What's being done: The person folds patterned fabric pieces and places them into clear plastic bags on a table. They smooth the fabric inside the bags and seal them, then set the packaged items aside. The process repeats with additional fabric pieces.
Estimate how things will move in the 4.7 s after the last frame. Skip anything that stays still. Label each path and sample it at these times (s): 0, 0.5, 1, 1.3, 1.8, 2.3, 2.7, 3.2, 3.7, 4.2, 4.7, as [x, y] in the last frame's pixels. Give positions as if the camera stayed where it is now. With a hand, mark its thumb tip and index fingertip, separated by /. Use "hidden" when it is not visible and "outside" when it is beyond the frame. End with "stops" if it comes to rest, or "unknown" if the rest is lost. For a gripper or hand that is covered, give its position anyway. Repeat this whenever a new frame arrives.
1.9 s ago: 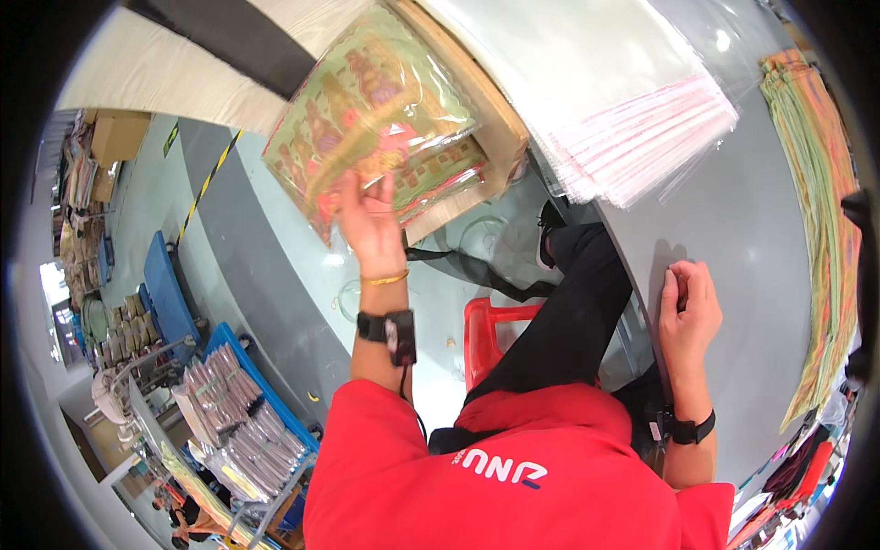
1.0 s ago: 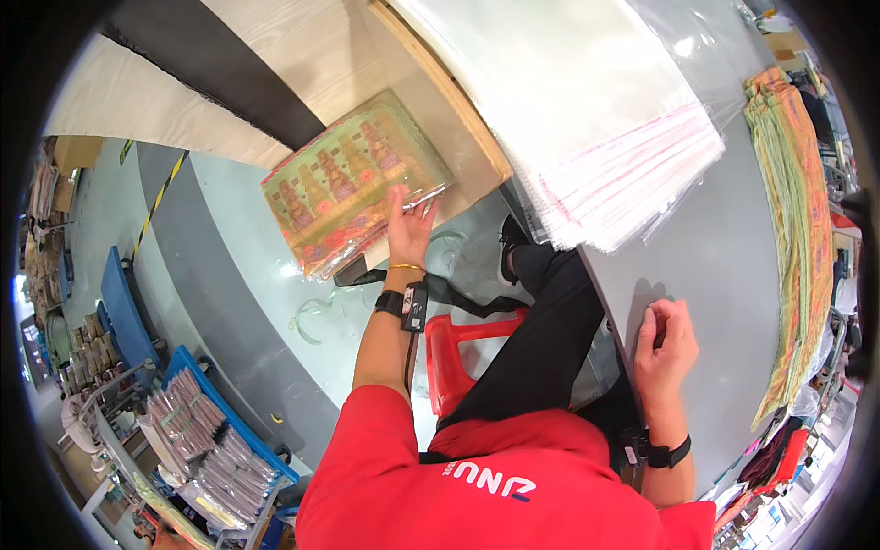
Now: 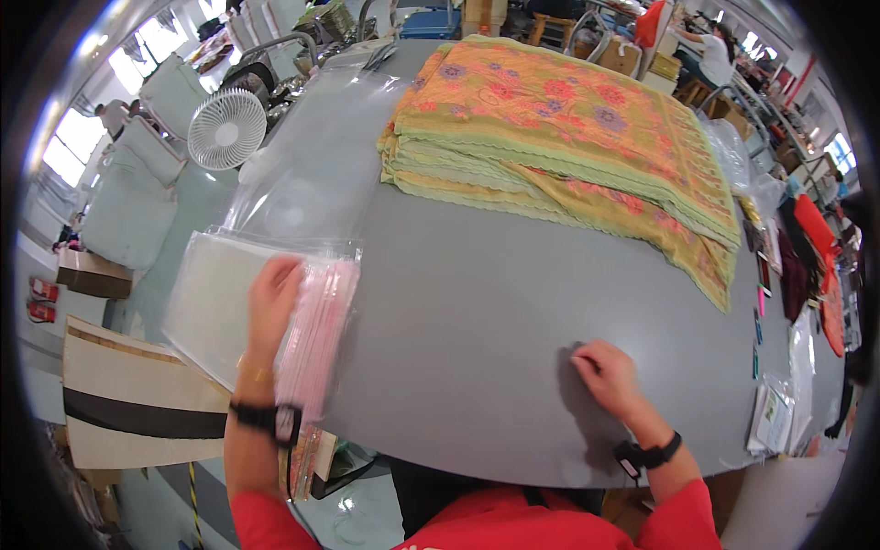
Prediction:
orange and green floral fabric: [564, 110] [564, 110] [578, 123] [576, 123] [578, 122] [560, 125] [561, 138] [603, 88] [611, 194] [545, 361] [534, 360]
left hand: [293, 272]/[294, 264] [374, 128]/[370, 136] [357, 125]/[352, 133] [348, 97]/[346, 106] [276, 118]/[277, 118] [302, 160]/[307, 144] [284, 152]/[289, 144] [224, 69]/[235, 69] [248, 228]/[252, 218] [243, 398]/[246, 405] [317, 268]/[315, 264]
right hand: [577, 362]/[580, 361] [623, 349]/[621, 348] [536, 262]/[531, 272] [514, 225]/[505, 241] [690, 201]/[682, 200] [721, 186]/[722, 191] [708, 210]/[710, 221] [808, 177]/[808, 179] [788, 338]/[787, 317] [735, 475]/[733, 470] [746, 352]/[743, 354]

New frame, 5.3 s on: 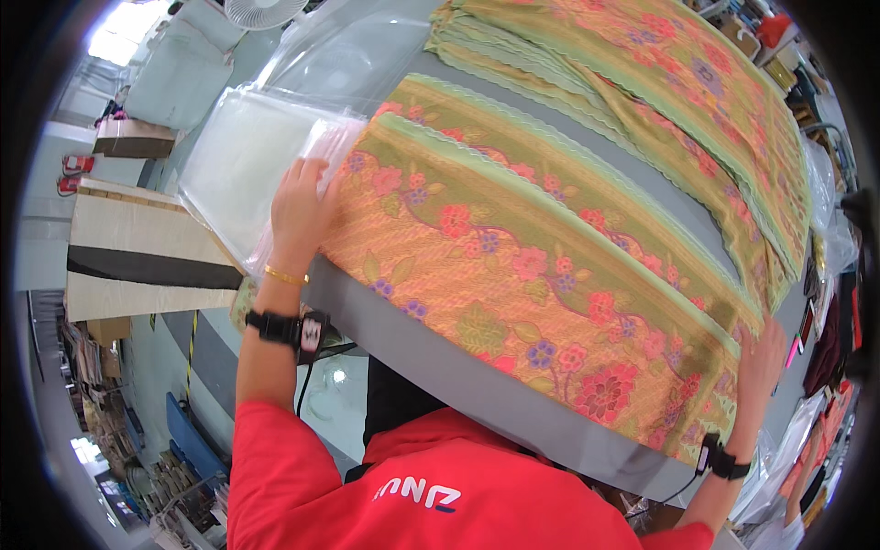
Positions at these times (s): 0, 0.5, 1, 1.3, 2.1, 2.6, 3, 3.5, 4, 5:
orange and green floral fabric: [543, 275] [479, 251] [455, 265] [520, 269] [492, 264] [460, 262] [492, 284] [514, 335] [531, 331] [575, 357]
left hand: [339, 177]/[323, 168] [335, 234]/[317, 233] [247, 193]/[231, 187] [527, 368]/[545, 355] [357, 235]/[348, 225] [298, 251]/[300, 249] [452, 409]/[452, 387] [414, 340]/[413, 322] [430, 341]/[431, 333] [424, 261]/[434, 232]
right hand: [752, 328]/[767, 317] [406, 129]/[393, 110] outside [635, 224]/[632, 217] [469, 108]/[463, 96] [580, 117]/[570, 99] [625, 307]/[617, 294] [572, 420]/[582, 376] [438, 344]/[445, 298] [526, 341]/[516, 325]

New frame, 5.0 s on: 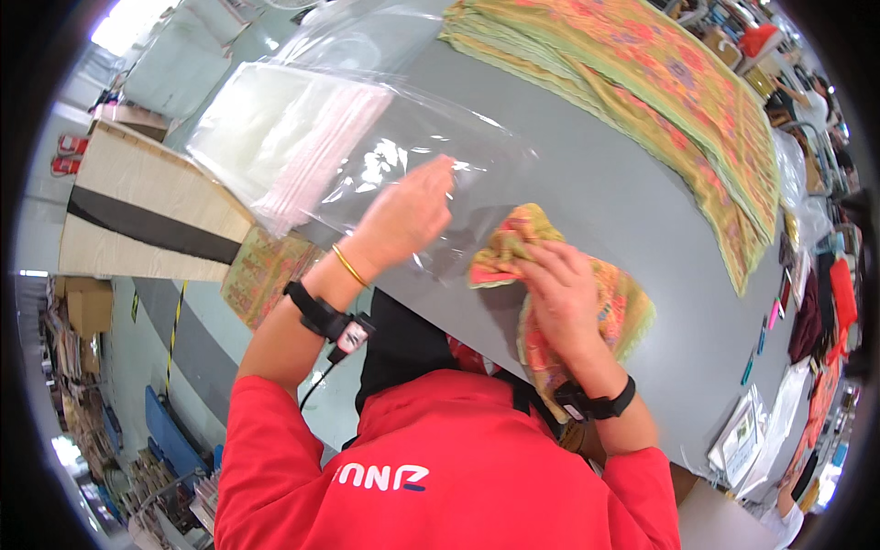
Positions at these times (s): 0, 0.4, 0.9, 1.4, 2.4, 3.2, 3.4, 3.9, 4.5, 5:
orange and green floral fabric: [577, 289] [570, 265] [478, 209] [461, 184] [496, 200] [481, 187] [490, 187] [497, 191] [514, 216] [496, 206]
clear plastic bag: [419, 179] [497, 201] [472, 202] [472, 210] [511, 224] [500, 214] [511, 221] [519, 234] [519, 247] [496, 206]
left hand: [439, 204]/[450, 178] [523, 384]/[549, 343] [506, 384]/[549, 387] [515, 406]/[536, 366] [434, 131]/[455, 111] [461, 168]/[485, 134] [516, 261]/[541, 217] [517, 273]/[538, 226] [454, 360]/[490, 305] [431, 306]/[430, 301]
right hand: [531, 278]/[523, 259] [491, 240]/[491, 223] [452, 259]/[449, 206] [417, 221]/[417, 162] [403, 176]/[406, 151] [536, 303]/[566, 243] [553, 343]/[552, 324] [526, 360]/[525, 356] [674, 353]/[672, 319] [606, 269]/[614, 276]

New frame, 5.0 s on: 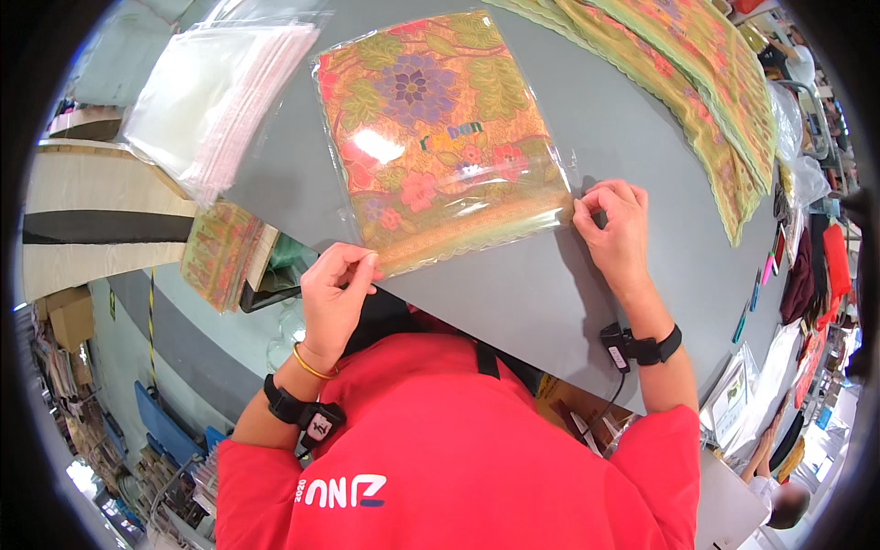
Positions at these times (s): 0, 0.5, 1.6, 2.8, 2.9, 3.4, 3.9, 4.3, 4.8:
orange and green floral fabric: [437, 137] [450, 130] [381, 217] [215, 246] stops
clear plastic bag: [437, 137] [450, 130] [381, 217] [215, 246] stops
orange and green floral fabric: [687, 48] [687, 48] [687, 48] [687, 48] [687, 48] outside outside [618, 29] [572, 147]
left hand: [372, 261]/[370, 256] [387, 278]/[412, 239] [264, 291]/[292, 286] [222, 97]/[228, 84] outside outside outside [268, 23]/[285, 13] [213, 173]/[216, 167]
right hand: [579, 208]/[589, 216] [539, 200]/[536, 139] [469, 137]/[471, 129] [604, 206]/[611, 212] [589, 207]/[599, 216] [538, 152]/[554, 143] [709, 95]/[707, 84] [748, 257]/[751, 246] [677, 394]/[683, 383]

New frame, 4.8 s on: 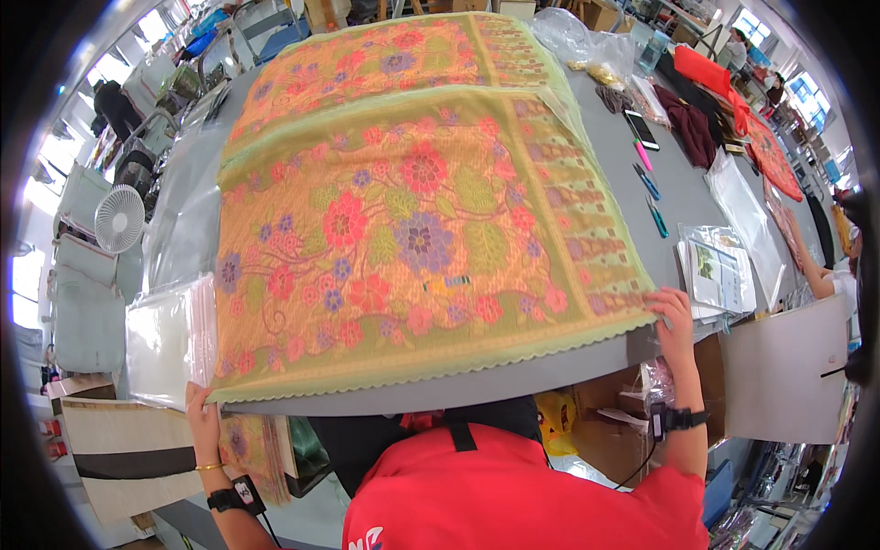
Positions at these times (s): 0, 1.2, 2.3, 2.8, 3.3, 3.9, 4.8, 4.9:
orange and green floral fabric: [406, 241] [396, 298] [429, 282] [397, 294] [395, 290] [334, 297] [242, 308] [261, 305]
left hand: [210, 398]/[209, 393] [198, 293]/[204, 291] [216, 343]/[209, 328] [217, 339]/[216, 338] [235, 362]/[230, 358] [244, 361]/[237, 356] [152, 341]/[144, 340] [198, 351]/[188, 344]
right hand: [659, 322]/[652, 310] [651, 208]/[649, 206] [640, 292]/[647, 291] [673, 287]/[675, 277] [678, 302]/[681, 280] [408, 225]/[412, 219] [201, 165]/[194, 161] [232, 162]/[217, 164]

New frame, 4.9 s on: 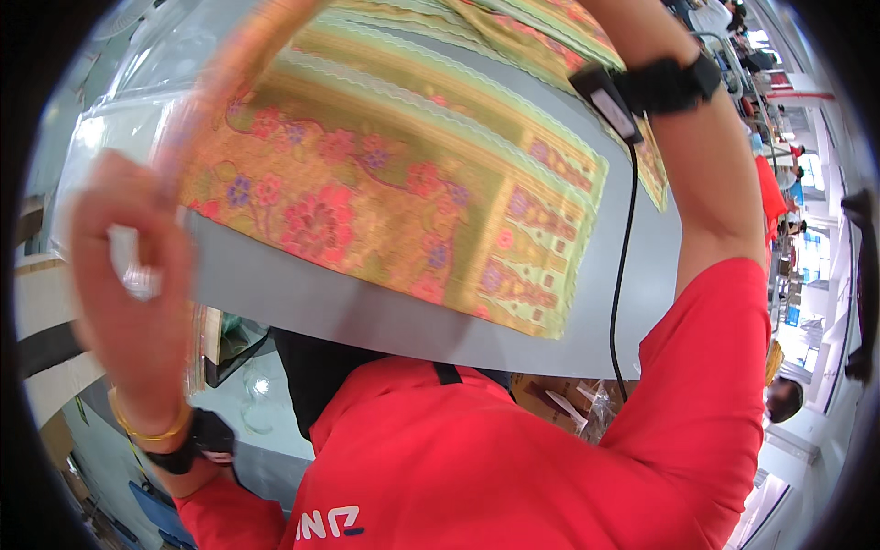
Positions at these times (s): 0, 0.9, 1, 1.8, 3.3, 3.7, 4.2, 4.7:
orange and green floral fabric: [371, 186] [442, 193] [428, 195] [369, 169] [410, 297] [445, 268] [438, 227] [439, 212]
left hand: [179, 223]/[171, 212] [478, 312]/[489, 291] [385, 256]/[377, 232] [231, 195]/[230, 200] [294, 381]/[294, 377] [339, 155]/[330, 157] [369, 199]/[376, 147] [358, 261]/[343, 252]
right hand: outside [558, 143]/[555, 136] [538, 114]/[532, 104] [330, 44]/[329, 43] [539, 342]/[527, 329] [563, 237]/[542, 223] [516, 249]/[522, 193] [367, 258]/[340, 207]

